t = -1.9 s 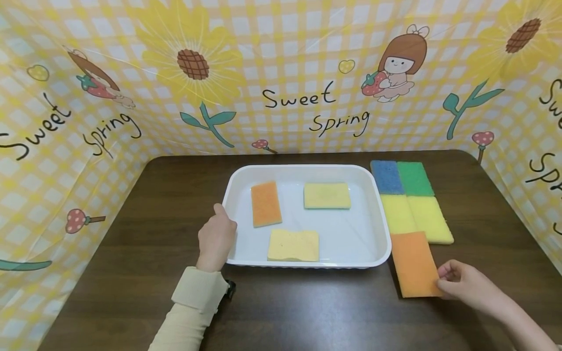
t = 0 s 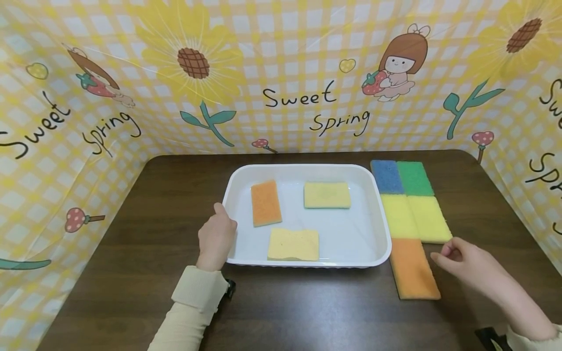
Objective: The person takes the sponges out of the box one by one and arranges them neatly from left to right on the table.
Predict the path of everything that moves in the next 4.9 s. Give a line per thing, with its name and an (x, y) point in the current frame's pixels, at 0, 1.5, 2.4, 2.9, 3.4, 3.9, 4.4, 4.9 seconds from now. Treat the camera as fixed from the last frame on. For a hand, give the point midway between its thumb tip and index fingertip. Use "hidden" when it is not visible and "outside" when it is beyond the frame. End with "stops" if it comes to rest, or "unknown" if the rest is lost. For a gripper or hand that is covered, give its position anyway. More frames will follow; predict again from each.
green and yellow sponge: (327, 195) (327, 195) (318, 196) stops
right hand: (424, 252) (323, 183) (317, 198) (317, 201) (313, 203) (311, 203) (313, 198) (314, 200)

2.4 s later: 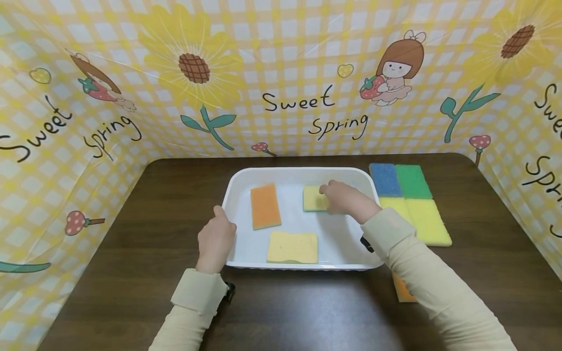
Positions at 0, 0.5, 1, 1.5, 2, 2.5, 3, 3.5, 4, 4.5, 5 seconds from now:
green and yellow sponge: (317, 199) (316, 199) (316, 199) (315, 199) (315, 198) (314, 198) (315, 195) (316, 192) (316, 187) (315, 185) (318, 181)
right hand: (316, 200) (316, 204) (312, 206) (310, 206) (312, 201) (313, 202) (314, 199) (316, 195) (316, 190) (314, 188) (315, 184)

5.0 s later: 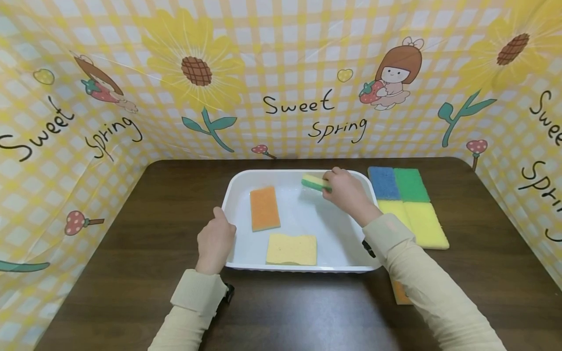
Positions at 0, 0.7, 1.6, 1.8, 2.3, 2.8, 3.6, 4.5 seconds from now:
green and yellow sponge: (317, 183) (318, 178) (334, 165) (340, 168) (359, 172) (379, 179) (414, 193) (442, 226)
right hand: (315, 186) (315, 181) (331, 167) (338, 167) (357, 168) (378, 175) (416, 189) (448, 218)

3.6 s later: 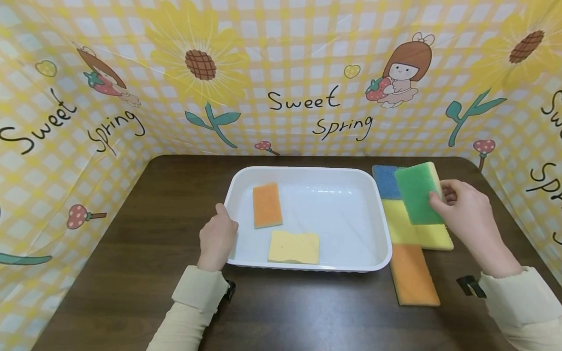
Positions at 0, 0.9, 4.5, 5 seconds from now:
green and yellow sponge: (420, 193) (446, 227) hidden (449, 277)
right hand: (422, 190) (454, 219) unknown

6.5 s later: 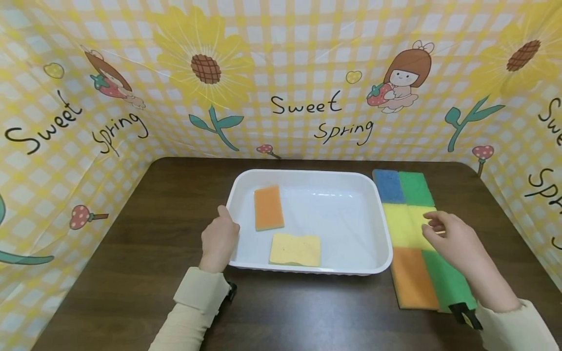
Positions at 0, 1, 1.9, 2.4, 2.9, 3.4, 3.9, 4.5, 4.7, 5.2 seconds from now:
orange and yellow sponge: (269, 208) (269, 208) (269, 208) (269, 208) (268, 208) (267, 208) (264, 207) (260, 206) (263, 209) (271, 196)
right hand: (410, 220) (332, 193) (298, 188) (276, 199) (268, 209) (267, 217) (265, 215) (264, 210) (265, 208) (276, 196)

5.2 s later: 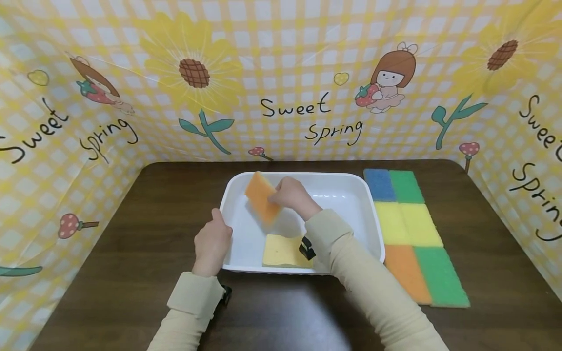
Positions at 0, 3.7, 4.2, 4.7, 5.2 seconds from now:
orange and yellow sponge: (263, 198) hidden hidden (449, 225) (449, 225)

